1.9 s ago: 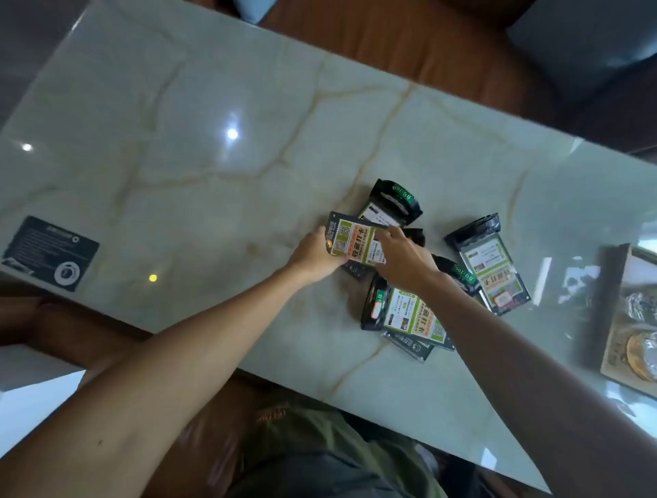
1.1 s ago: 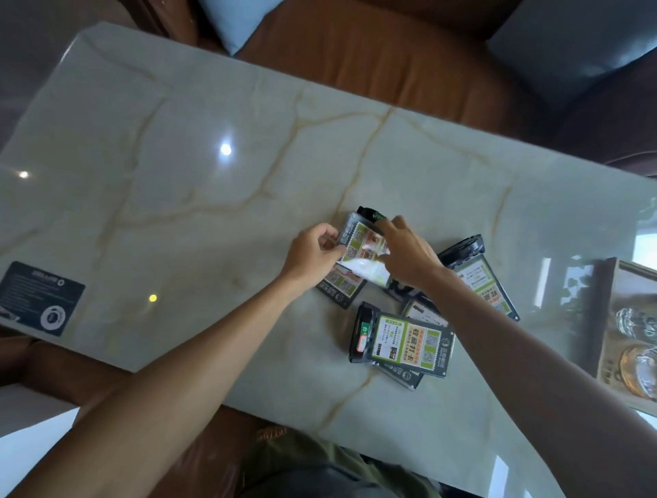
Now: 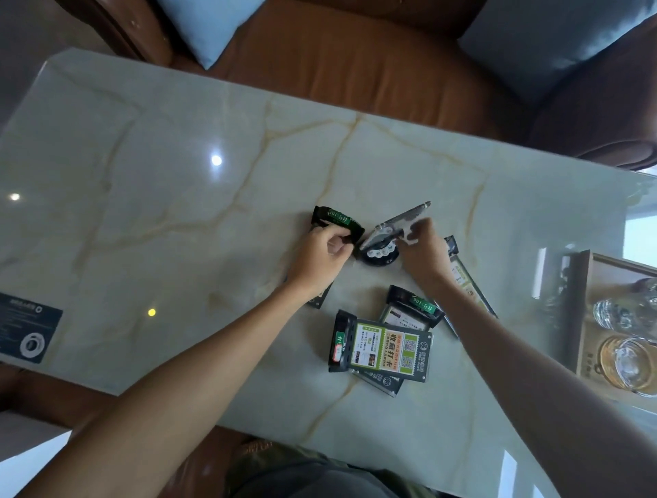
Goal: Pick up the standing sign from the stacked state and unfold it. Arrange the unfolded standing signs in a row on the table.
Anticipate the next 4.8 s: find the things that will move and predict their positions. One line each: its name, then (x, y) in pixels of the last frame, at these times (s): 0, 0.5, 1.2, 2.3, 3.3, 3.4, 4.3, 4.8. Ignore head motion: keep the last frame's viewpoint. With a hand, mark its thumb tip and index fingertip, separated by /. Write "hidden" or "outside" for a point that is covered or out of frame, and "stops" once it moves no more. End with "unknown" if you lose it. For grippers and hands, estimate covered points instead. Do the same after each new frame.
acrylic sign with black base: (335, 241) (320, 255) (305, 216) (313, 202) stops
acrylic sign with black base: (381, 347) (381, 347) (381, 347) (380, 346) (344, 312) (330, 302) (300, 273) (300, 273)
acrylic sign with black base: (402, 324) (402, 324) (402, 324) (402, 324) (402, 324) (402, 324) (402, 324) (395, 348)
left hand: (350, 246)/(349, 234) (302, 276)/(296, 271) (283, 205)/(286, 218) (380, 334)/(380, 313) (311, 311)/(316, 307) (301, 303)/(301, 298) (338, 319)/(323, 307) (390, 362)/(370, 337)
right hand: (400, 239)/(409, 231) (322, 281)/(326, 285) (331, 225)/(324, 226) (376, 362)/(375, 364) (353, 327)/(355, 318) (346, 311)/(346, 304) (379, 320)/(394, 299) (402, 357)/(414, 348)

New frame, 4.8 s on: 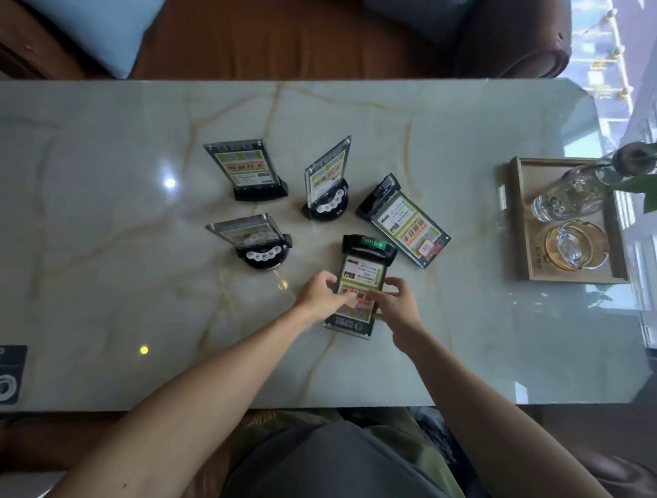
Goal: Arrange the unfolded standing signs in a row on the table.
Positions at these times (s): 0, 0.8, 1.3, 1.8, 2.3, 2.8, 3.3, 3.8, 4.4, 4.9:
acrylic sign with black base: (360, 285) (328, 253) (324, 252) (324, 252) (324, 252) (324, 252) (338, 249) (336, 253) (374, 264) (400, 222)
acrylic sign with black base: (404, 222) (404, 222) (404, 222) (400, 228) (416, 211) (433, 222) (422, 225) (437, 233) (432, 232) (474, 190)
left hand: (360, 299)/(339, 285) (307, 231)/(308, 253) (370, 282)/(364, 292) (427, 252)/(414, 257) (423, 228)/(416, 227) (419, 208)/(417, 211) (366, 226)/(349, 238) (360, 256)/(350, 257) (371, 251)/(375, 238) (432, 191)/(421, 189)
right hand: (371, 294)/(381, 284) (355, 241)/(346, 254) (400, 225)/(404, 216) (429, 246)/(435, 229) (454, 212)/(448, 214) (482, 180)/(461, 212) (429, 200)/(431, 221) (463, 227)/(465, 242) (474, 224)/(478, 229) (530, 156)/(538, 172)

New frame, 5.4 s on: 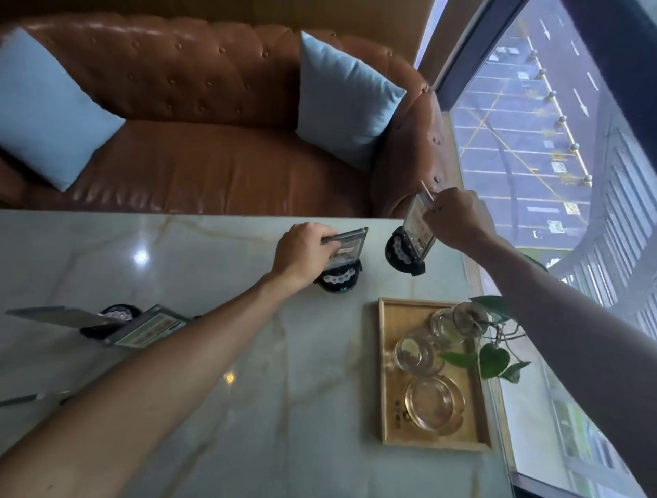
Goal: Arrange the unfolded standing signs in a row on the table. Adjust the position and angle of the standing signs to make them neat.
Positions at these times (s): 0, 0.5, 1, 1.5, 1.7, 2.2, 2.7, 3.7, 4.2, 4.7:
acrylic sign with black base: (150, 329) (150, 329) (150, 329) (150, 329) (150, 329) (153, 325) (283, 221) (330, 230) stops
acrylic sign with black base: (77, 319) (77, 319) (77, 319) (77, 319) (77, 319) (91, 318) (203, 244) (266, 222) stops
acrylic sign with black base: (31, 398) (31, 398) (31, 398) (31, 398) (31, 398) (31, 398) (31, 398) (31, 398) (31, 398) (61, 386)
acrylic sign with black base: (342, 258) (381, 227) stops
acrylic sign with black base: (414, 232) (435, 228) (440, 229) stops
left hand: (339, 243)/(339, 241) (386, 208)/(385, 209) (359, 207)/(356, 192) (131, 261)/(131, 245) (53, 302)/(58, 275) (44, 311)/(55, 310) (180, 227)/(192, 224) (204, 223)/(203, 207) outside (13, 386)/(24, 378)
right hand: (438, 214)/(439, 214) (465, 206)/(466, 216) (456, 200)/(472, 193) (217, 271)/(222, 238) (153, 319)/(138, 282) (164, 297)/(168, 300) (292, 205)/(299, 214) (284, 210)/(301, 189) (60, 402)/(63, 357) (71, 361)/(63, 362)

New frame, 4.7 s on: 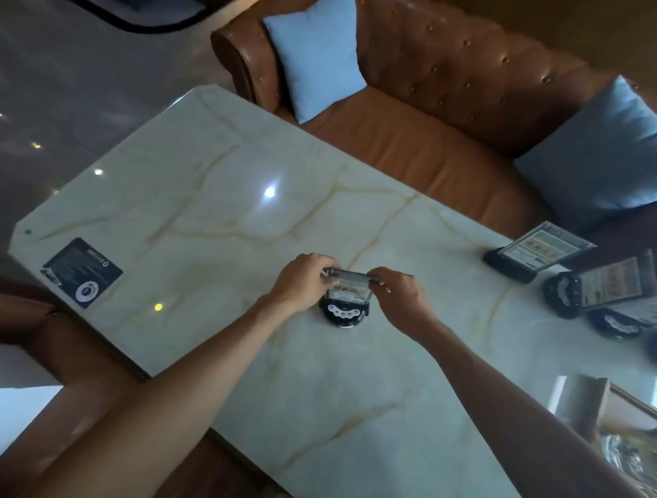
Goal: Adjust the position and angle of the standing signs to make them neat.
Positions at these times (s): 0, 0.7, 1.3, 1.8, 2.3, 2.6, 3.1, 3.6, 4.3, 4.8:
acrylic sign with black base: (601, 285) (601, 285) (601, 285) (601, 285) (601, 285) (601, 285) (601, 285) (601, 285) (619, 289) (642, 275)
acrylic sign with black base: (348, 296) (470, 225) (488, 221) stops
acrylic sign with black base: (628, 316) (628, 316) (628, 316) (628, 316) (655, 315) outside outside outside outside outside
left hand: (334, 279)/(340, 276) (467, 209)/(473, 205) (570, 201)/(565, 184) outside outside outside outside outside (639, 252)/outside (634, 251)/(644, 252)
right hand: (375, 284)/(365, 279) (509, 216)/(500, 217) (633, 215)/(622, 207) outside outside outside outside outside outside outside

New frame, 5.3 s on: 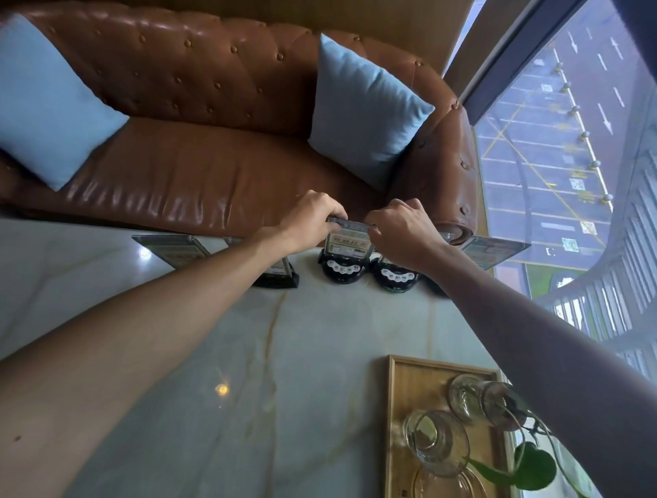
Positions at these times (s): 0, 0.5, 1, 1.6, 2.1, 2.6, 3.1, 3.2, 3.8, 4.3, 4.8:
acrylic sign with black base: (271, 269) (271, 269) (261, 261) (262, 268) (260, 253) (277, 238) (275, 235) (274, 235) (266, 234) (218, 232) (218, 232)
acrylic sign with black base: (174, 249) (174, 249) (174, 249) (174, 249) (174, 249) (174, 249) (174, 249) (174, 249) (174, 249) (180, 264) (203, 233)
left hand: (338, 228)/(345, 221) (316, 234)/(316, 215) (242, 245)/(253, 238) (264, 251)/(258, 249) (252, 231)/(255, 230) (267, 214)/(270, 212) (264, 209)/(273, 206) (262, 207)/(272, 202) (251, 211)/(251, 191) (158, 246)/(170, 237) (187, 212)/(199, 206)
right hand: (380, 227)/(380, 236) (357, 224)/(363, 213) (275, 244)/(273, 240) (296, 234)/(277, 223) (282, 225)/(282, 222) (296, 215)/(294, 205) (296, 209)/(296, 207) (294, 211)/(293, 207) (286, 206)/(289, 200) (187, 245)/(181, 235) (222, 202)/(218, 206)

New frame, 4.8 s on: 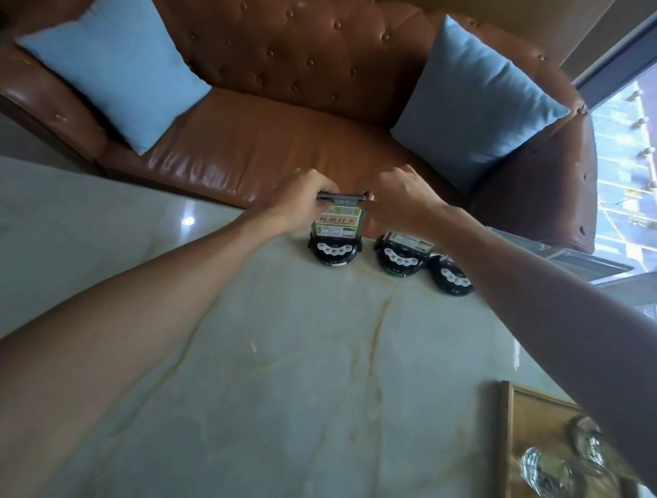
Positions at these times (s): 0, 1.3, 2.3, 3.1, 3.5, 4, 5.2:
acrylic sign with black base: (467, 265) (467, 265) (467, 265) (467, 265) (467, 265) (467, 265) (485, 254)
acrylic sign with black base: (406, 244) (416, 240) (416, 240) (414, 238) (415, 240) (415, 239) (452, 244)
acrylic sign with black base: (338, 227) (361, 223) (357, 228) (356, 225) (355, 226) (355, 227) (358, 233)
left hand: (330, 204)/(341, 198) (354, 200)/(365, 200) (349, 206)/(361, 206) (349, 204)/(359, 205) (349, 204)/(359, 204) (349, 205)/(358, 208) (425, 214)/(436, 214)
right hand: (368, 197)/(361, 201) (440, 215)/(426, 218) (439, 217)/(430, 220) (439, 215)/(428, 216) (440, 216)/(431, 218) (441, 217)/(431, 218) (518, 240)/(516, 243)

